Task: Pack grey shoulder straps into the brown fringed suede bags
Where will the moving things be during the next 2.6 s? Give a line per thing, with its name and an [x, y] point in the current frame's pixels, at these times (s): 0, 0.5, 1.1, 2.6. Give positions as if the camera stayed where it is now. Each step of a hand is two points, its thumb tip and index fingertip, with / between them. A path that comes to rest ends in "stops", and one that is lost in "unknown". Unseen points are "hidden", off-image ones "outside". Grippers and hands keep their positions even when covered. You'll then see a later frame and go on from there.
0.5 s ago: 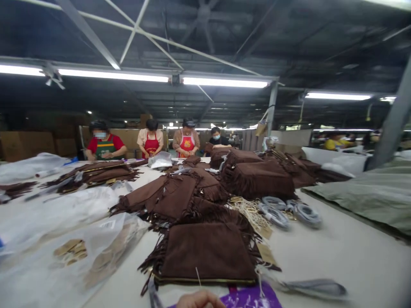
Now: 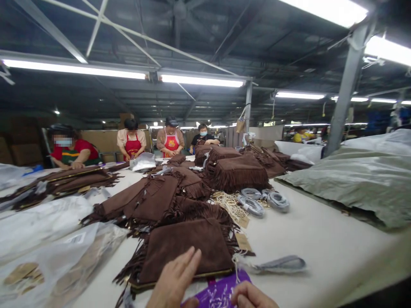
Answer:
left hand: [190, 301]/[199, 261] [179, 242]/[174, 253] [185, 242]/[190, 246] [206, 255]/[215, 258]

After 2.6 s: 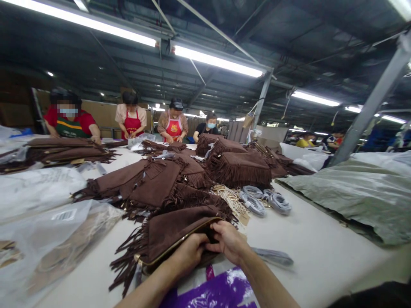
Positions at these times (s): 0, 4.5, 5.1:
brown fringed suede bag: [180, 234] hidden [194, 243]
coiled grey shoulder strap: hidden [189, 205] [193, 217]
left hand: [206, 247]/[214, 252] [207, 193]/[197, 200] [189, 235]/[204, 237]

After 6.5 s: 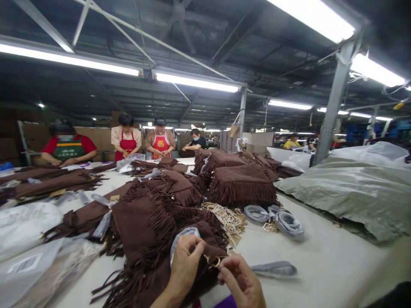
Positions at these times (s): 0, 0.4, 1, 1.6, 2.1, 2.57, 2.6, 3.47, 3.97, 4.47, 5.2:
brown fringed suede bag: [180, 270] [180, 268] [185, 270] [186, 267] [185, 267] [184, 266] [183, 265] [177, 268] [182, 264] [174, 263] [173, 273]
coiled grey shoulder strap: [185, 245] [185, 244] [186, 247] [186, 247] [185, 247] [184, 249] [184, 248] [238, 296] [193, 284] hidden hidden
left hand: [201, 241]/[203, 251] [207, 242]/[210, 251] [214, 261]/[214, 272] [217, 268]/[217, 277] [213, 271]/[215, 282] [212, 274]/[214, 282] [211, 270]/[214, 277] [171, 246]/[170, 254] [171, 249]/[172, 259] [168, 290]/[185, 276] [175, 292]/[182, 285]
right hand: [223, 269]/[220, 269] [225, 264]/[218, 263] [227, 264]/[222, 280] [221, 272]/[220, 292] [219, 277]/[222, 298] [216, 282]/[219, 298] [220, 278]/[220, 288] [217, 259]/[208, 250] [205, 266]/[196, 265] [192, 266]/[187, 258] [191, 288]/[182, 282]

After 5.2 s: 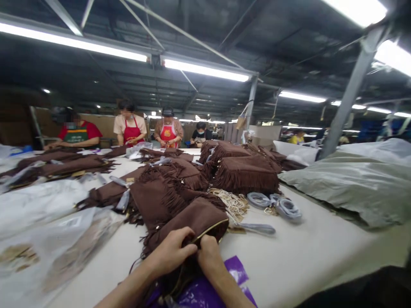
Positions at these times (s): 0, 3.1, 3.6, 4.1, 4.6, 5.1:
brown fringed suede bag: [156, 199] [155, 211] [153, 214] [179, 214] [171, 246] [173, 245]
left hand: [190, 249]/[195, 245] [136, 198]/[133, 200] [149, 194]/[152, 193] [180, 225]/[182, 224] [201, 277]/[200, 267] [216, 282]/[211, 265]

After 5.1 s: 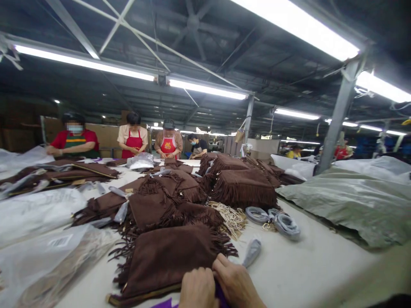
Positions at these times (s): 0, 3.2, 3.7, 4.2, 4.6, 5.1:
brown fringed suede bag: [170, 259] [178, 243] stops
brown paper hang tag with string: hidden hidden hidden [258, 213] [284, 226] [272, 271]
right hand: [217, 270]/[215, 276] [250, 214]/[250, 216] [236, 220]/[237, 228] [259, 202]/[261, 215] [285, 213]/[285, 227] [299, 272]/[285, 256]

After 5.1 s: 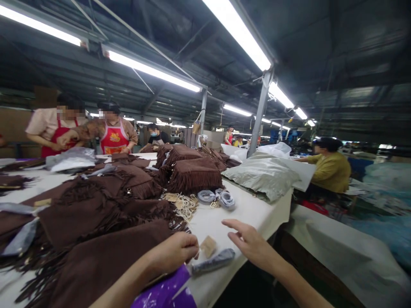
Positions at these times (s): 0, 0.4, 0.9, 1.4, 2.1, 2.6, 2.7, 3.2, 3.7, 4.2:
brown paper hang tag with string: [208, 246] [207, 251] [205, 257] [202, 255] hidden hidden hidden [204, 264] stops
left hand: [198, 252]/[193, 259] [193, 234]/[192, 242] [187, 250]/[194, 254] [191, 240]/[186, 244] [176, 269]/[181, 261] [173, 266]/[176, 259] [173, 266]/[176, 259] [173, 267]/[176, 259] [172, 267]/[175, 258] [175, 266]/[177, 261]
right hand: [227, 239]/[220, 229] [201, 237]/[204, 247] [199, 241]/[200, 249] [191, 239]/[191, 243] [189, 251]/[191, 256] [188, 253]/[188, 259] [187, 253]/[186, 259] [185, 252]/[184, 257] [185, 253]/[184, 258] [182, 256]/[178, 262]

